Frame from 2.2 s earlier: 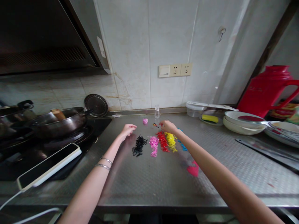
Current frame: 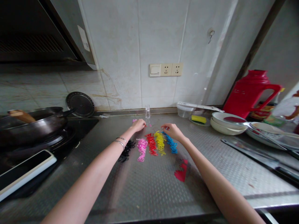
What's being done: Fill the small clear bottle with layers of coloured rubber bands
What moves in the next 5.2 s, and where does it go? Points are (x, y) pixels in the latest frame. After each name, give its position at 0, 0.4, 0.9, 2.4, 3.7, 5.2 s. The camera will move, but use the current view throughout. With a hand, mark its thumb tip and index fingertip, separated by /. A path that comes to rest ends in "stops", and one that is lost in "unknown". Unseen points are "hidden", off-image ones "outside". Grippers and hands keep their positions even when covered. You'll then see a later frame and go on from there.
left hand: (144, 125)/(146, 126) (151, 126)/(152, 127) (149, 128)/(152, 127) (132, 125)/(133, 129) (133, 127)/(134, 130) (146, 136)/(147, 136)
right hand: (164, 129)/(161, 128) (166, 129)/(162, 128) (168, 129)/(164, 127) (164, 131)/(163, 130) (146, 136)/(140, 134) (158, 128)/(155, 127)

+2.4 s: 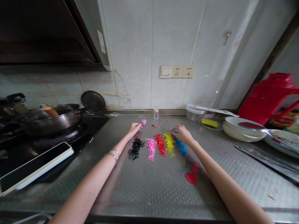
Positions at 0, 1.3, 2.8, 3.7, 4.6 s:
left hand: (142, 124)/(142, 129) (143, 126)/(143, 130) (155, 136)/(156, 136) (136, 123)/(136, 127) (135, 123)/(136, 127)
right hand: (173, 132)/(172, 131) (156, 136)/(150, 134) (167, 129)/(164, 128) (154, 124)/(151, 123) (144, 128)/(140, 124)

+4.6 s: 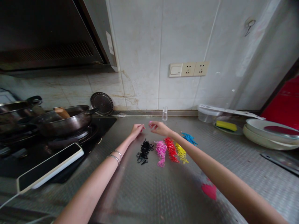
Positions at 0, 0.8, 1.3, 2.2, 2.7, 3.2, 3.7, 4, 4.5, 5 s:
small clear bottle: (165, 114) (164, 112) (161, 116) (151, 125) stops
bunch of black rubber bands: hidden hidden hidden hidden hidden hidden (146, 144) (145, 136) (148, 116) (151, 119)
left hand: (144, 125)/(145, 129) (142, 124)/(143, 128) (142, 124)/(143, 128) (143, 125)/(143, 129) (143, 126)/(145, 128) (146, 146)/(147, 142) (146, 145)/(148, 145) (144, 136)/(144, 135) (146, 116)/(148, 117) (149, 120)/(151, 119)
right hand: (153, 131)/(149, 126) (162, 116)/(165, 110) unknown

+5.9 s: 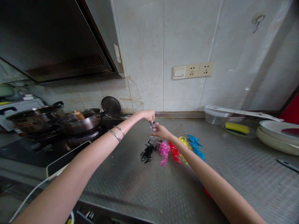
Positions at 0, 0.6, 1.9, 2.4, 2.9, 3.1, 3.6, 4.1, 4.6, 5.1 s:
single black rubber band: hidden hidden hidden (161, 141) (161, 133) (157, 122) (150, 119) hidden hidden hidden
left hand: (152, 124)/(154, 124) (150, 121)/(153, 121) (156, 131)/(156, 127) stops
right hand: (151, 135)/(154, 130) (151, 134)/(154, 130) (163, 141)/(161, 141) (163, 141)/(162, 142) (163, 132)/(163, 133) (159, 123)/(159, 124) (152, 120)/(151, 119) (154, 149)/(150, 145) (152, 148)/(150, 146) (152, 147)/(150, 146)

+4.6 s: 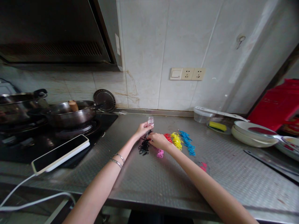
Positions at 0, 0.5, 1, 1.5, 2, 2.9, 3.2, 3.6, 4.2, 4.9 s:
bunch of black rubber bands: hidden (147, 140) (147, 138) (153, 120) (152, 115) (151, 118) hidden hidden hidden hidden
left hand: (153, 127)/(153, 122) (154, 127)/(153, 122) (154, 126)/(153, 122) (154, 126)/(153, 123) (153, 126)/(153, 122) (153, 126)/(153, 122) (154, 126)/(154, 122) (154, 126)/(153, 123) (147, 136)/(146, 133) (148, 142)/(148, 142)
right hand: (150, 141)/(148, 140) (151, 141)/(148, 140) (152, 139)/(149, 138) (156, 122)/(153, 121) (155, 115)/(154, 115) (155, 117)/(152, 119) (155, 116)/(149, 117) (153, 122)/(152, 117) (151, 125)/(152, 122) (150, 125)/(150, 121)

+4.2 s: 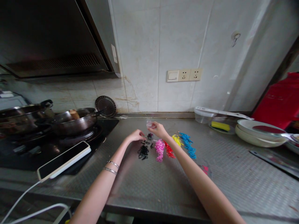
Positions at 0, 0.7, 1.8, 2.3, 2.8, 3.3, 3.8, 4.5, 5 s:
bunch of black rubber bands: hidden (146, 146) (144, 119) (148, 120) (148, 122) hidden hidden hidden hidden
left hand: (146, 140)/(145, 137) (146, 146)/(147, 146) (142, 120)/(143, 121) (147, 122)/(148, 123) (148, 121)/(148, 121) (148, 134)/(149, 127) (150, 134)/(149, 130) (148, 137)/(148, 133) (148, 137)/(148, 133)
right hand: (149, 129)/(150, 125) (148, 129)/(149, 125) (148, 129)/(149, 124) (148, 129)/(149, 125) (148, 129)/(149, 125) (148, 129)/(149, 125) (147, 129)/(149, 126) (154, 140)/(151, 141) (144, 154)/(144, 153)

